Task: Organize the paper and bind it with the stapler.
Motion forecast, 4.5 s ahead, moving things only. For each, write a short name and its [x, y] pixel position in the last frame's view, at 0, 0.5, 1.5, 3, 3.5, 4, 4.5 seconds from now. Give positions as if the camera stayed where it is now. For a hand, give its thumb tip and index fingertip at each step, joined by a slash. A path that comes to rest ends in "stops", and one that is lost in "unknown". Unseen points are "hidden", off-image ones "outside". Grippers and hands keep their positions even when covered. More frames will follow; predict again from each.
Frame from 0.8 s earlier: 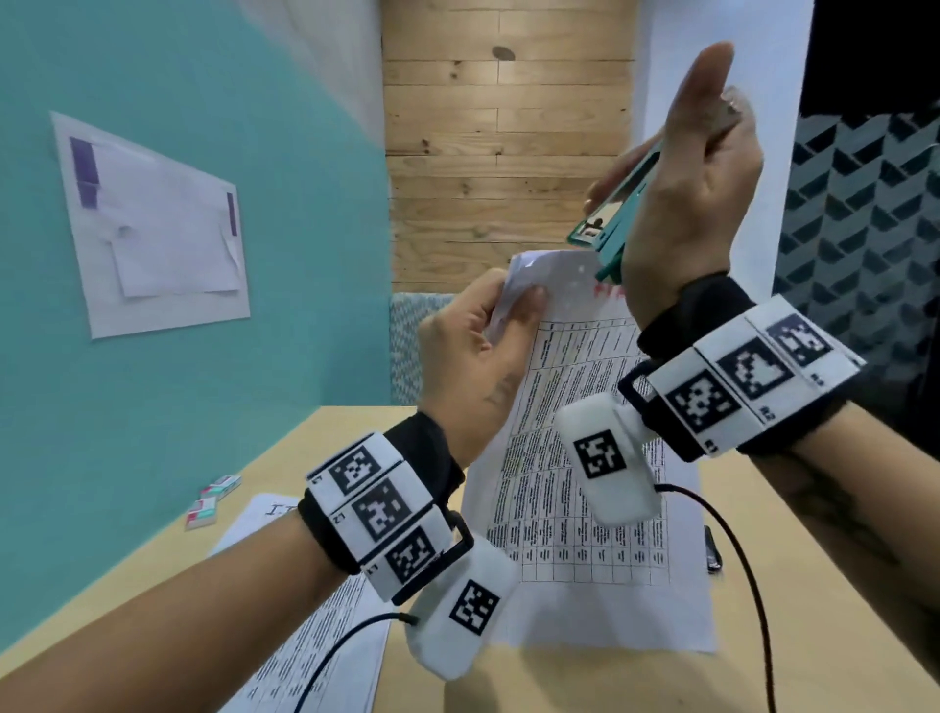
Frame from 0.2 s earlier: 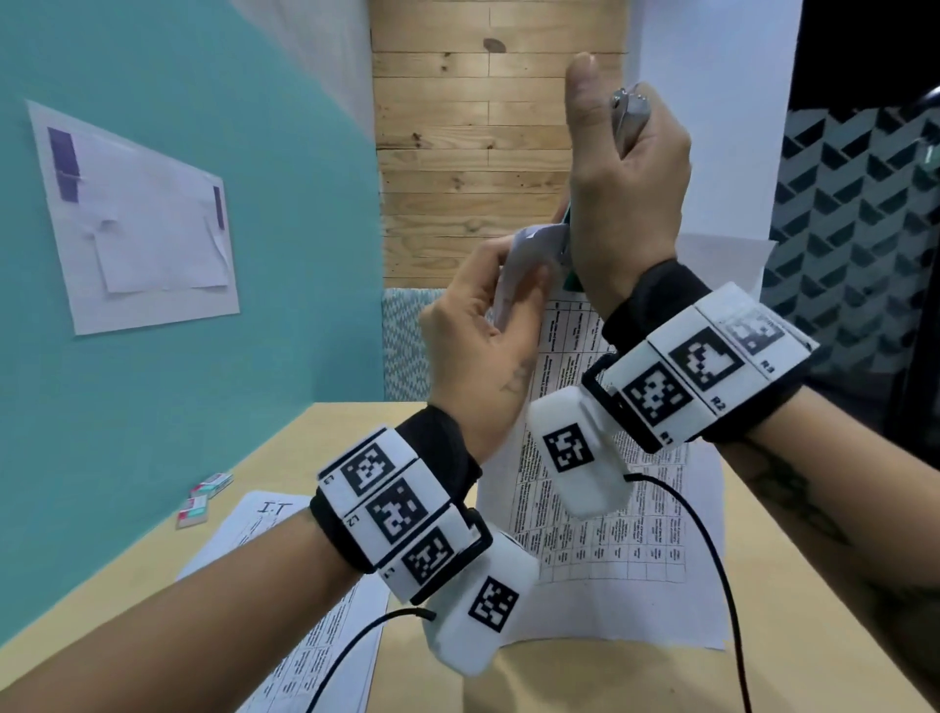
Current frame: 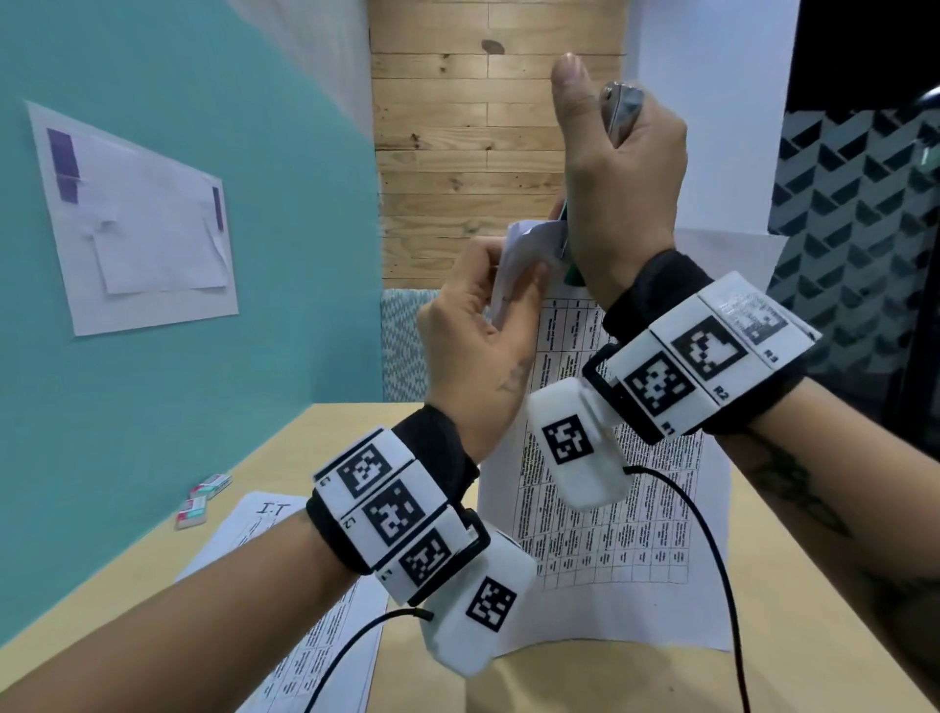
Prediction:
green and silver stapler: [602, 165] [601, 139] [793, 245] [503, 499] [399, 594] [403, 590] [458, 623]
printed sheets with red heading: [620, 441] [632, 445] [595, 418] [349, 488] [248, 617] [247, 626] [317, 624]
thick stack of printed papers: [308, 632] [308, 632] [308, 632] [308, 632] [308, 632] [308, 632] [275, 698]
left hand: [542, 262]/[535, 269] [569, 257]/[573, 263] [517, 268]/[533, 268] [252, 437]/[251, 441] [164, 587]/[146, 589] [172, 617]/[132, 634] [241, 630]/[195, 627]
right hand: [552, 50]/[592, 145] [529, 56]/[581, 153] [833, 141]/[810, 182] [455, 484]/[475, 491] [364, 588]/[367, 587] [369, 593]/[380, 590] [399, 604]/[421, 610]

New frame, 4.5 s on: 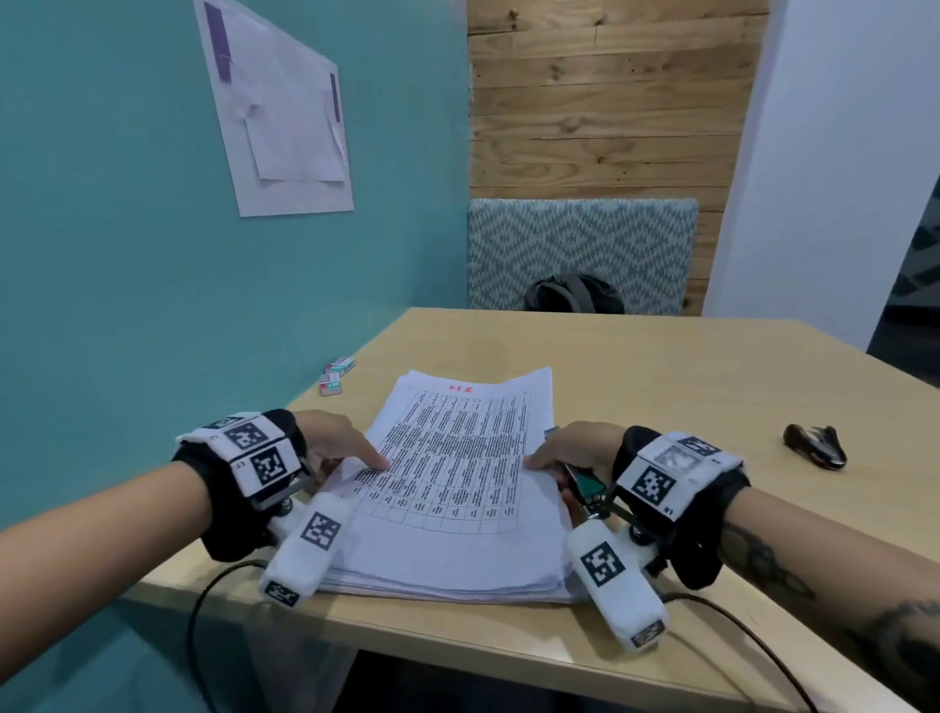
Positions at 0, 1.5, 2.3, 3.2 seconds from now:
green and silver stapler: [583, 482] [620, 458] [625, 463] [625, 463]
printed sheets with red heading: [458, 468] [633, 488] stops
thick stack of printed papers: [452, 500] [647, 526] [631, 510] [631, 510]
left hand: [388, 471]/[348, 467] [567, 455]/[526, 453] [567, 437]/[521, 468] [515, 582]/[502, 593]
right hand: [523, 465]/[547, 469] [600, 433]/[596, 407] [725, 597]/[724, 573] [770, 620]/[748, 625]

